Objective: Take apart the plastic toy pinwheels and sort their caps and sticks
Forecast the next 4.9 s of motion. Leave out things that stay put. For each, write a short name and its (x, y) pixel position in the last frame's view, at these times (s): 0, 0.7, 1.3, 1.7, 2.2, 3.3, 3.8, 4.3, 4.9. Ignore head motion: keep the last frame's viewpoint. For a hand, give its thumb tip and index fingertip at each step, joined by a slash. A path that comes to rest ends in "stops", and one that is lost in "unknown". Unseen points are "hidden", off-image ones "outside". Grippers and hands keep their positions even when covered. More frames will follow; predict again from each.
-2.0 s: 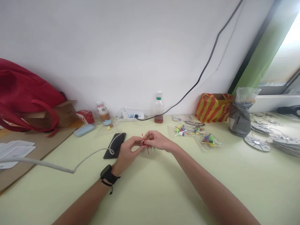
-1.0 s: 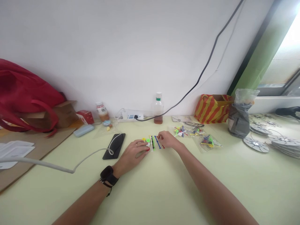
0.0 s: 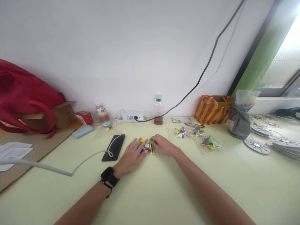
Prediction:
clear plastic bag: (180, 133) (180, 133) (180, 133) (180, 133) (180, 132) (175, 141) (174, 138) (180, 127) hidden
blue cap: hidden hidden hidden hidden hidden (176, 134) (174, 134) (170, 146) (169, 142)
blue stick: hidden hidden hidden hidden hidden hidden (172, 132) (171, 144) (170, 141)
red cap: hidden hidden hidden hidden hidden hidden (176, 139) (178, 146) (180, 156)
red stick: hidden hidden hidden hidden hidden hidden (176, 139) (178, 146) (180, 155)
left hand: (147, 154)/(148, 141) (149, 157)/(146, 140) (147, 155)/(146, 140) (147, 154)/(147, 141) (146, 152)/(146, 140) (158, 145)/(159, 145) (172, 151)/(171, 136) (170, 149)/(168, 140) (170, 143)/(169, 141)
right hand: (152, 143)/(150, 144) (152, 147)/(146, 144) (149, 146)/(148, 145) (148, 148)/(147, 147) (180, 129)/(180, 128) (179, 133)/(181, 134) (176, 129)/(174, 125) (193, 116)/(191, 114) (178, 125)/(176, 127)

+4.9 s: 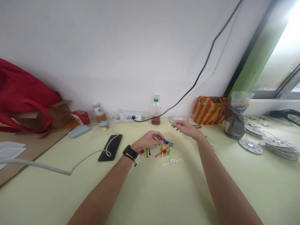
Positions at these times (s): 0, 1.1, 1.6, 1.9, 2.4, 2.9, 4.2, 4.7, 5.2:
blue cap: (165, 142) (154, 134) (155, 135) (155, 143) (152, 144) stops
blue stick: (166, 141) (155, 134) (160, 140) (161, 141) (162, 146) stops
black cap: hidden (177, 146) (177, 146) (177, 146) (179, 145) (167, 132) (154, 135) (154, 137) (155, 140)
black stick: hidden (178, 146) (178, 146) (178, 146) (180, 145) (167, 132) (159, 133) (162, 145) (161, 146)
yellow cap: (163, 148) (163, 148) (163, 148) (163, 148) (163, 148) (163, 148) (163, 148) (163, 148) (174, 149)
left hand: (166, 143)/(165, 141) (157, 136)/(155, 133) (158, 140)/(156, 138) (157, 146)/(156, 144) (151, 152)/(153, 143) (161, 138)/(161, 131) (157, 139)/(155, 136) (156, 140)/(157, 138) (159, 143)/(160, 142)
right hand: (174, 125)/(172, 127) (164, 141)/(162, 139) (157, 137)/(157, 137) (166, 140)/(163, 138) (183, 148)/(180, 146) (169, 134)/(168, 133) (162, 139)/(160, 138) (163, 145)/(160, 142) (178, 151)/(174, 149)

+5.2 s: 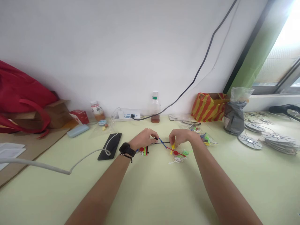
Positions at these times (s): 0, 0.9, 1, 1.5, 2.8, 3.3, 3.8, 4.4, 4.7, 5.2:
blue stick: (163, 143) (163, 143) (163, 143) (168, 136) (160, 145) (161, 149) (159, 145) (160, 144) (162, 145) (162, 145)
yellow cap: (173, 147) (166, 139) (166, 139) (173, 132) (164, 136) (161, 138) (163, 135) (166, 136) (163, 136) (164, 126)
yellow stick: (173, 149) hidden hidden hidden hidden hidden hidden hidden hidden (162, 128)
left hand: (158, 141)/(159, 140) (156, 144)/(158, 141) (156, 143)/(158, 139) (164, 143)/(164, 146) (155, 145)/(156, 140) (156, 144)/(157, 142) (156, 146)/(157, 140) (157, 145)/(159, 140) (155, 145)/(157, 139) (155, 128)/(156, 123)
right hand: (178, 149)/(173, 147) (164, 146)/(163, 144) (165, 145)/(163, 144) (171, 136)/(171, 136) (163, 142)/(164, 139) (161, 145)/(161, 140) (163, 141)/(164, 137) (164, 143)/(164, 141) (161, 142)/(163, 140) (157, 132)/(159, 127)

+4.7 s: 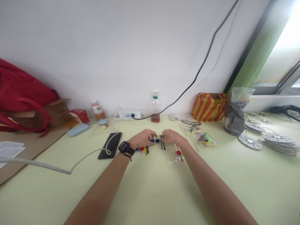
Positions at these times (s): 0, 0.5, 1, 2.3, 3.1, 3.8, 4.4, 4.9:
yellow cap: (164, 136) (164, 126) (159, 127) (153, 146) hidden hidden hidden (153, 144)
yellow stick: hidden (163, 127) (159, 128) (170, 143) hidden hidden hidden (171, 145)
left hand: (155, 145)/(157, 138) (155, 127)/(157, 123) (157, 128)/(160, 126) (153, 147)/(154, 145) (141, 145)/(142, 144) (144, 143)/(144, 139) (143, 139)/(144, 138) (135, 151)/(143, 137)
right hand: (161, 142)/(163, 139) (157, 132)/(159, 127) (152, 135)/(152, 127) (163, 138)/(163, 136) (154, 146)/(153, 146) (154, 145)/(152, 144) (145, 150)/(142, 152) (159, 136)/(159, 136)

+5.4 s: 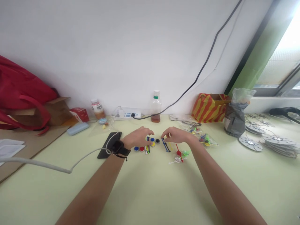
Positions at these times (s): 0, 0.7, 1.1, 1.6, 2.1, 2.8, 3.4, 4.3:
red cap: (179, 153) (179, 153) (179, 153) (164, 127) (162, 128) (161, 140) (159, 144) (159, 144)
red stick: (179, 153) (179, 153) (179, 151) (164, 126) (163, 129) (169, 133) (173, 143) (166, 144)
left hand: (153, 143)/(154, 135) (155, 146)/(156, 140) (154, 146)/(156, 139) (164, 132)/(165, 127) (163, 132)/(164, 132) (164, 144)/(162, 145) (161, 146)/(161, 147) (156, 148)/(161, 139)
right hand: (167, 141)/(162, 140) (171, 143)/(165, 145) (184, 155)/(178, 153) (164, 131)/(165, 129) (163, 132)/(163, 131) (169, 137)/(168, 135) (174, 144)/(175, 144) (178, 161)/(175, 153)

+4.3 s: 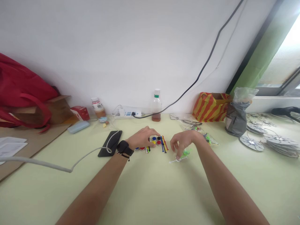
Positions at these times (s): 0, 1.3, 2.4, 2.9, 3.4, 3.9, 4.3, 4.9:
white cap: (178, 158) (159, 128) (154, 148) stops
white stick: (177, 160) (160, 127) (168, 144) stops
green cap: (185, 153) (185, 153) (185, 151) (172, 132) (161, 128) (161, 148) stops
green stick: (185, 154) (185, 154) (184, 153) (171, 133) (163, 126) (169, 133) (171, 138) (171, 142)
left hand: (156, 147)/(161, 138) (160, 131)/(160, 129) (158, 151)/(157, 147) (157, 146)/(153, 142) (164, 132)/(164, 129) (164, 153)/(164, 151) (161, 151)/(162, 149) (155, 140)/(153, 134)
right hand: (178, 160)/(175, 152) (159, 129)/(160, 128) (190, 152)/(188, 149) (170, 135)/(175, 134) (164, 131)/(162, 129) (171, 139)/(168, 134) (175, 140)/(173, 139) (174, 142)/(171, 143)

